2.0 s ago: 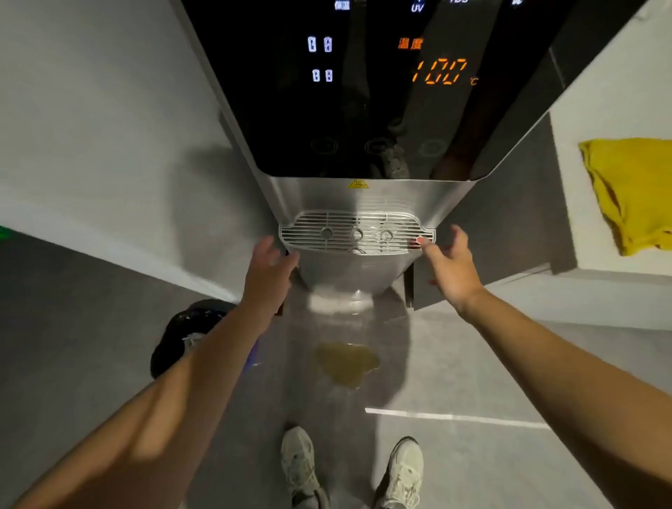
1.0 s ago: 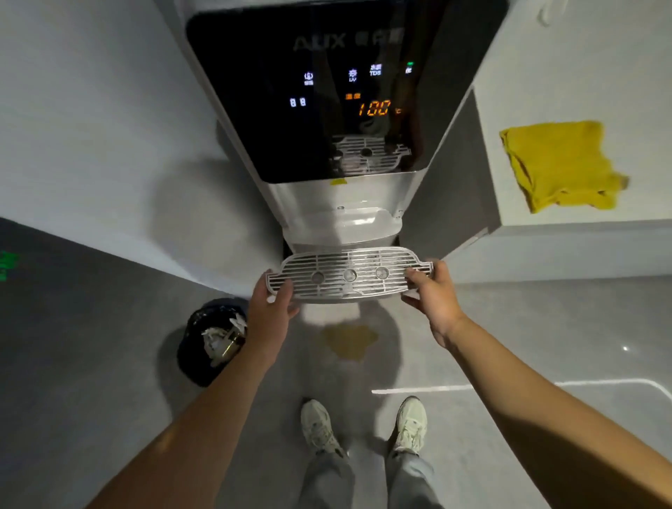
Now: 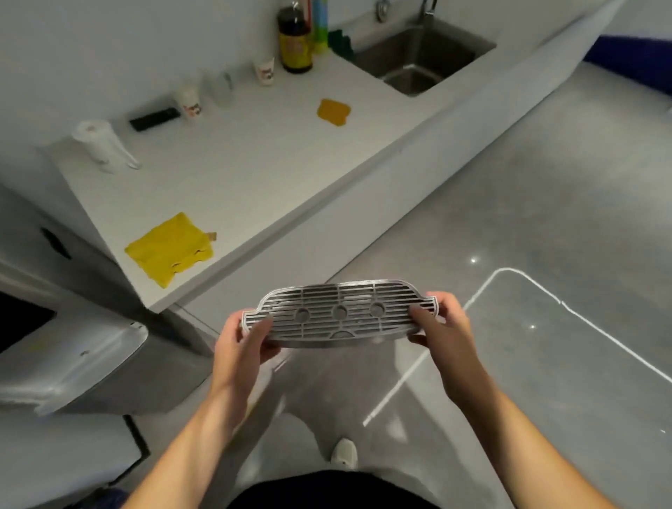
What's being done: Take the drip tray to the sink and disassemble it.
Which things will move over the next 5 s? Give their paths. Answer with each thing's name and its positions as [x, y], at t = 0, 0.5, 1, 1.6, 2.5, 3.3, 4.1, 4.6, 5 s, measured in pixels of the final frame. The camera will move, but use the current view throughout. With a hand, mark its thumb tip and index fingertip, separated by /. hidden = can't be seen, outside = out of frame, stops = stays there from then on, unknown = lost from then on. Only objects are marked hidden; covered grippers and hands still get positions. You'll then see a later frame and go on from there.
gray drip tray base: [340, 321] [453, 203] [499, 123] [493, 53] [435, 21] [417, 37] [421, 46] [432, 35] [431, 4]
slotted drip tray grid: [340, 312] [462, 177] [516, 91] [508, 16] outside outside outside outside outside
left hand: [268, 320]/[269, 317] [399, 185]/[395, 183] [456, 110]/[452, 109] [457, 53]/[455, 51] [413, 26]/[411, 35] [394, 37]/[398, 40] [408, 37]/[405, 48] [417, 22]/[413, 30] outside
right hand: [414, 308]/[417, 303] [512, 206]/[514, 201] [550, 119]/[551, 117] [532, 41]/[532, 40] [450, 4]/outside [426, 17]/[420, 20] [462, 24]/[468, 23] [465, 26]/[469, 19] [459, 19]/[462, 14]

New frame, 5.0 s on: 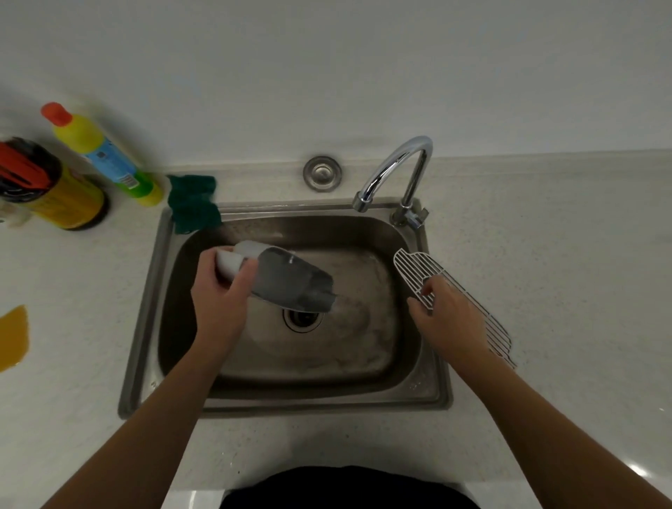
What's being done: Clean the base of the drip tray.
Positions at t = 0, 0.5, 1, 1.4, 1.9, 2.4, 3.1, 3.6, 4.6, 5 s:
gray drip tray base: [281, 278] [281, 276] [308, 269] [311, 259] [348, 261] [325, 260] [340, 264] [324, 261] [309, 259] [331, 261]
slotted drip tray grid: [456, 306] [420, 281] stops
left hand: [251, 260]/[240, 250] [223, 255]/[221, 250] [228, 261]/[242, 265] [227, 251]/[246, 254] [270, 257]/[292, 264] [241, 249]/[248, 239] [276, 273]/[285, 275] [247, 263]/[240, 240] [239, 251]/[241, 235] [279, 270]/[287, 264]
right hand: [410, 301]/[423, 297] [403, 255]/[411, 240] [421, 209]/[428, 209] [405, 219]/[410, 218] [429, 234]/[409, 253] [405, 270]/[395, 272] [406, 256]/[404, 233] [403, 269]/[400, 252] [367, 242]/[376, 250] [342, 271]/[373, 235]

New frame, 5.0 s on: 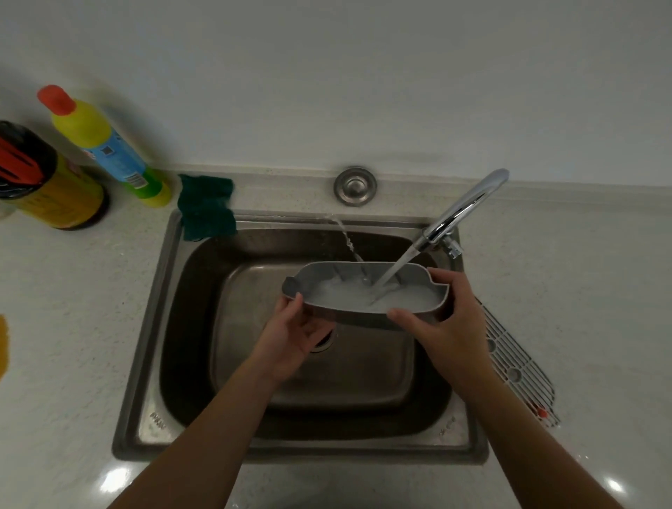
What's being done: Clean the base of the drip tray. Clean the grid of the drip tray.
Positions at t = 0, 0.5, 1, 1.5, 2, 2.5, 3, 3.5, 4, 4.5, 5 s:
gray drip tray base: [368, 294] [336, 290] [307, 254] [304, 270] [277, 295] [218, 331] [71, 359] stops
slotted drip tray grid: [502, 354] [502, 354] [502, 354] [502, 354] [512, 385] [430, 472] [227, 430] [133, 469] [162, 466] [346, 287] [348, 272]
left hand: [304, 296]/[310, 287] [291, 277]/[287, 264] [310, 275]/[283, 230] [309, 294]/[280, 244] [253, 293]/[229, 271] [152, 348]/[151, 341] [30, 406]/[27, 402] [19, 404]/[42, 412] [251, 381]/[250, 351] [286, 300]/[290, 295] [284, 291]/[289, 287]
right hand: [390, 316]/[425, 274] [382, 350]/[406, 304] [419, 278]/[417, 260] [427, 268]/[424, 255] [426, 331]/[436, 281] [397, 289]/[428, 244] [339, 307]/[380, 290] [309, 301]/[345, 278] [343, 292]/[379, 281] [473, 248]/[443, 277] [446, 252]/[448, 259]

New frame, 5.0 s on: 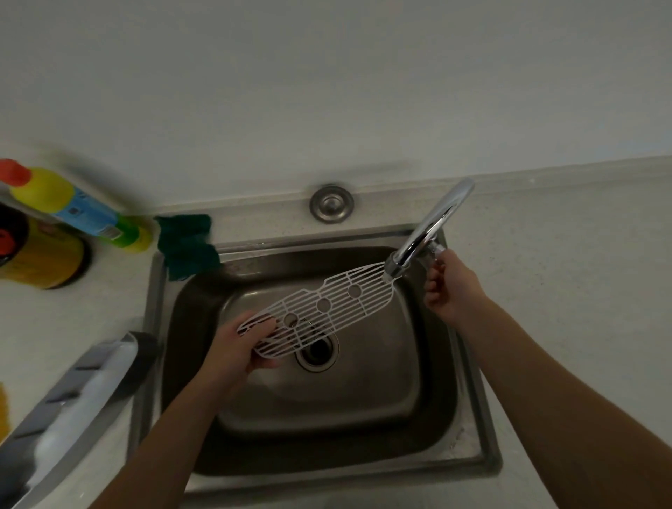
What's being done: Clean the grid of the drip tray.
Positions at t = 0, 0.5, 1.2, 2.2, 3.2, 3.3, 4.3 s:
slotted drip tray grid: [321, 309] [329, 351] [426, 387] [369, 395] [257, 376] [272, 377] [342, 347]
left hand: [272, 322]/[278, 317] [286, 330]/[292, 326] [332, 307]/[342, 302] [260, 312]/[268, 303] [214, 358]/[233, 353] [239, 348]/[252, 343] [276, 348]/[285, 344]
right hand: [433, 258]/[435, 267] [428, 285]/[412, 299] [530, 301]/[510, 304] [459, 293]/[443, 297] [405, 295]/[389, 305] [412, 301]/[404, 298] [440, 290]/[439, 280]

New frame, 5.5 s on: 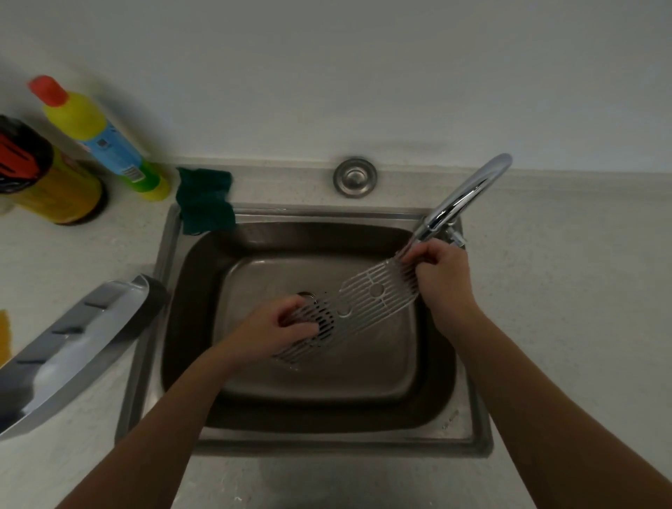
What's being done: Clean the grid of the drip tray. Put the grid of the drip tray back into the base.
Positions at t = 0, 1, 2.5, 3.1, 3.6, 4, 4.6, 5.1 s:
gray drip tray base: [74, 354] [74, 354] [74, 354] [74, 354] [74, 354] [74, 354] [70, 358] outside
slotted drip tray grid: [346, 310] [380, 292] [311, 340] [63, 347] [57, 354] [54, 355] [66, 353] outside
left hand: [316, 326]/[318, 315] [375, 316]/[378, 304] [220, 360]/[224, 354] outside outside outside outside outside
right hand: [420, 272]/[402, 261] [449, 263]/[437, 245] [375, 310]/[375, 301] [148, 322]/[132, 274] [134, 324]/[108, 287] [111, 307]/[113, 278] [132, 292]/[138, 297] [95, 375]/[104, 367]

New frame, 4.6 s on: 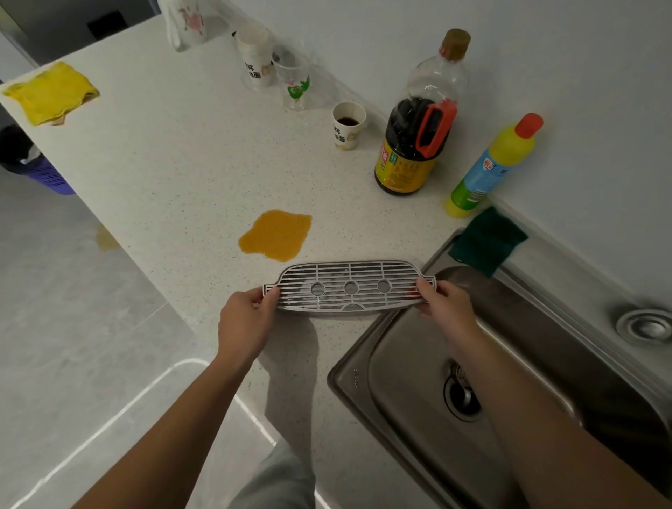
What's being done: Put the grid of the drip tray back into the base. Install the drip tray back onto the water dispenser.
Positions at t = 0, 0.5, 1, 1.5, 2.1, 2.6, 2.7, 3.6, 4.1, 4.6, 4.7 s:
gray drip tray base: [351, 293] [308, 332] [111, 457] outside outside outside outside outside [9, 82] [52, 97] [55, 98]
slotted drip tray grid: [351, 287] [308, 324] [107, 446] outside outside outside outside outside [8, 77] [51, 93] [54, 95]
left hand: [271, 284]/[280, 291] [206, 319]/[214, 316] outside outside outside outside outside outside outside [29, 76]/[25, 76] [30, 76]/[32, 81]
right hand: [419, 280]/[415, 285] [403, 337]/[400, 332] [228, 402]/[232, 395] outside outside outside outside outside [36, 107]/[46, 111] [76, 115]/[70, 112] [77, 115]/[71, 112]

